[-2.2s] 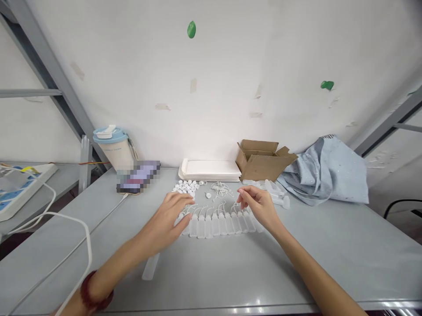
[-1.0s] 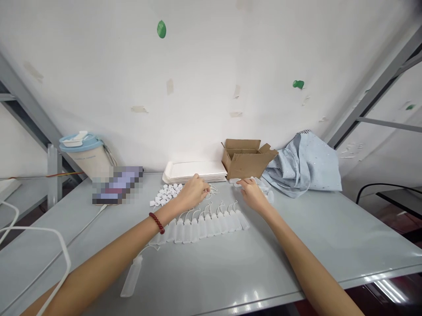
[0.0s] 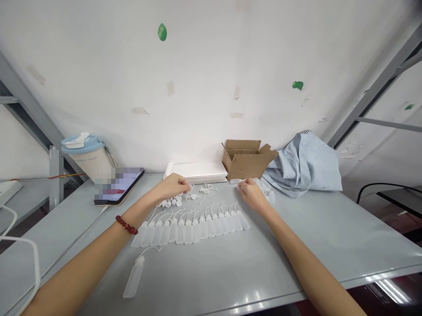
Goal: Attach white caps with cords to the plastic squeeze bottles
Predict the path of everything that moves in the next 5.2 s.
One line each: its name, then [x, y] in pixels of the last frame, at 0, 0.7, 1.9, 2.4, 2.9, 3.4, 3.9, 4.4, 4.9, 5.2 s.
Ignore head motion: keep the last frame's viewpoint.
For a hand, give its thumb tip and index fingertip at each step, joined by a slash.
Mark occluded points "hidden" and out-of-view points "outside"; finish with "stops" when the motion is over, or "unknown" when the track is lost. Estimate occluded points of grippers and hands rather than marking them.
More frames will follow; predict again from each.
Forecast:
translucent plastic squeeze bottle: [241, 188] [237, 186] [203, 222] [202, 221] [202, 220] [202, 223] [203, 227] [200, 231] [153, 282] [146, 283]
white cap with cord: [189, 189] [191, 190] [190, 217] [197, 215] [199, 212] [199, 213] [200, 214] [200, 215] [155, 260] [150, 260]
left hand: [190, 189]/[187, 194] [193, 187]/[192, 188] [192, 219]/[195, 221] [192, 222]/[196, 218] [192, 222]/[199, 218] [195, 223]/[200, 220] [205, 238]/[201, 216] [198, 234]/[204, 218] [143, 294]/[157, 259] [134, 294]/[151, 259]
right hand: [241, 189]/[238, 187] [238, 189]/[233, 182] [204, 226]/[195, 214] [203, 228]/[198, 216] [201, 224]/[203, 215] [201, 222]/[203, 216] [204, 221]/[205, 215] [204, 222]/[204, 217] [215, 204]/[216, 205] [214, 204]/[215, 206]

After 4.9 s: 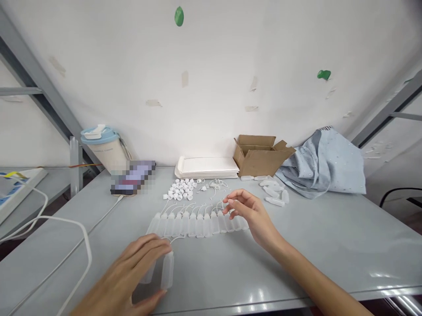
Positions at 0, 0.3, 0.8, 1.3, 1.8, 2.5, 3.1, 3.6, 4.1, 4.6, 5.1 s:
translucent plastic squeeze bottle: [167, 271] [159, 272] [155, 269] stops
white cap with cord: [169, 251] [164, 250] [161, 248] [162, 249] [162, 250] [162, 250] [162, 250] [162, 250] [162, 250] [162, 250] hidden
translucent plastic squeeze bottle: [275, 201] [275, 201] [275, 201] [275, 201] [275, 201] [275, 201] [275, 201] [268, 198] [258, 197] [220, 209] [213, 217]
white cap with cord: hidden hidden hidden hidden [204, 187] [204, 186] [190, 195] [190, 201] [192, 205] [196, 208] [207, 214]
left hand: [158, 281]/[172, 250] [150, 281]/[165, 249] [144, 276]/[166, 249] [165, 261]/[185, 239] [201, 186]/[203, 189] [203, 184]/[208, 187] [186, 196]/[194, 193] [195, 200]/[193, 202] [196, 203]/[192, 206] [201, 207]/[198, 209] [204, 214]/[207, 215]
right hand: [230, 200]/[230, 201] [229, 200]/[230, 202] [229, 200]/[229, 203] [232, 194]/[233, 197] [245, 186]/[242, 187] [264, 187]/[257, 184] [271, 197]/[274, 192] [276, 200]/[268, 199] [262, 198]/[257, 196] [224, 213]/[215, 205] [217, 222]/[210, 213]

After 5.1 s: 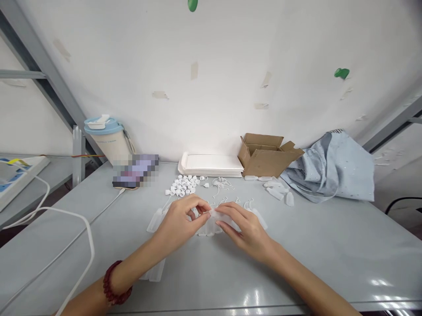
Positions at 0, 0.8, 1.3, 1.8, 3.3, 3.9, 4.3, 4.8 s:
translucent plastic squeeze bottle: [221, 218] [222, 214] [222, 215] [221, 217] [221, 222] [212, 230] [174, 271] [170, 265]
white cap with cord: [211, 212] [217, 209] [220, 207] [217, 211] [219, 207] [214, 212] [178, 249] [174, 245]
left hand: [208, 213]/[211, 214] [207, 215]/[222, 210] [210, 213]/[219, 212] [215, 215]/[215, 223] [222, 234]/[226, 216] [210, 237]/[218, 222] [170, 281]/[179, 256] [164, 272]/[176, 250]
right hand: [222, 222]/[214, 212] [222, 217]/[217, 208] [222, 217]/[221, 208] [222, 221]/[219, 214] [220, 218]/[220, 209] [221, 218]/[221, 216] [222, 211]/[225, 215] [225, 207]/[227, 213]

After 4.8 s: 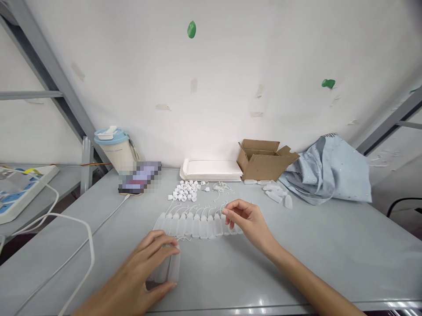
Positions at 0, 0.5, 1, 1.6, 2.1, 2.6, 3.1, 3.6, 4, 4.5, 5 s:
translucent plastic squeeze bottle: [288, 202] [288, 202] [288, 202] [288, 202] [288, 202] [288, 202] [288, 202] [284, 197] [279, 192] [230, 213] [227, 216]
white cap with cord: hidden hidden hidden hidden [206, 187] [195, 196] [194, 197] [195, 200] [197, 202] [206, 206] [211, 211]
left hand: [168, 274]/[179, 252] [164, 274]/[178, 250] [169, 265]/[184, 243] [197, 188]/[203, 189] [201, 185]/[208, 188] [194, 193]/[199, 193] [192, 198]/[196, 200] [191, 200]/[200, 198] [193, 201]/[201, 200] [200, 205]/[209, 205] [205, 211]/[214, 211]
right hand: [225, 209]/[226, 215] [225, 209]/[228, 214] [227, 209]/[229, 214] [236, 196]/[238, 202] [245, 188]/[246, 194] [270, 189]/[268, 190] [287, 195]/[292, 199] unknown

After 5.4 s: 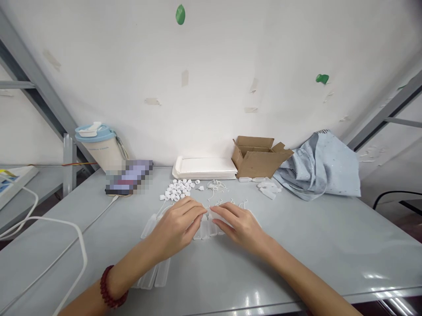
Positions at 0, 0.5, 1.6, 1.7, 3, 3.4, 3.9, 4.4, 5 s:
translucent plastic squeeze bottle: [218, 218] [219, 217] [218, 214] [218, 214] [210, 230] [187, 275] [175, 274] [173, 272] [172, 271]
white cap with cord: [206, 212] [210, 213] [211, 208] [212, 208] [211, 214] [192, 251] hidden hidden hidden
left hand: [200, 215]/[210, 214] [201, 218]/[212, 215] [199, 220]/[215, 217] [200, 220]/[217, 217] [204, 236]/[215, 220] [174, 288]/[189, 265] [165, 282]/[176, 266] [167, 275]/[178, 262] [163, 283]/[178, 260]
right hand: [217, 220]/[210, 210] [217, 221]/[210, 210] [218, 217]/[213, 210] [217, 217]/[213, 209] [215, 219]/[208, 218] [222, 209]/[220, 214] [218, 212]/[218, 217] stops

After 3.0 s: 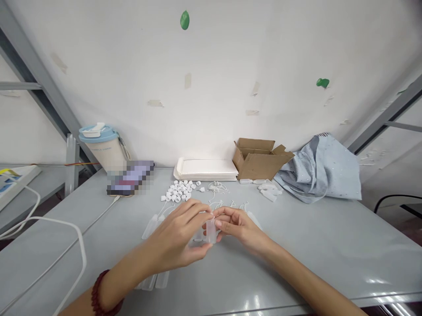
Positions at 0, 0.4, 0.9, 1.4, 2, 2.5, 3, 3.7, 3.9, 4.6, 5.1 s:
translucent plastic squeeze bottle: [211, 231] [188, 276] [176, 276] [174, 273] stops
white cap with cord: [212, 215] [193, 252] hidden hidden hidden [176, 254] stops
translucent plastic squeeze bottle: [269, 196] [269, 196] [269, 196] [269, 196] [269, 196] [269, 196] hidden hidden hidden [266, 194] [258, 197]
white cap with cord: hidden hidden hidden hidden hidden hidden hidden [214, 184] [209, 180] [185, 200] [191, 204]
left hand: [205, 238]/[216, 222] [175, 289]/[190, 266] [166, 283]/[177, 267] [168, 276]/[178, 264] [163, 284]/[179, 262] [191, 216]/[192, 219] [211, 187]/[216, 189] [216, 184]/[216, 187] [213, 180]/[212, 183] [192, 200]/[191, 202] [193, 205]/[196, 206]
right hand: [217, 221]/[210, 220] [223, 210]/[221, 215] [220, 213]/[219, 218] [220, 213]/[219, 219] [220, 213]/[220, 219] [231, 201]/[230, 205] [256, 189]/[252, 187] [258, 191]/[255, 187] [259, 192]/[256, 188] [268, 196]/[266, 194] [260, 199]/[261, 200]

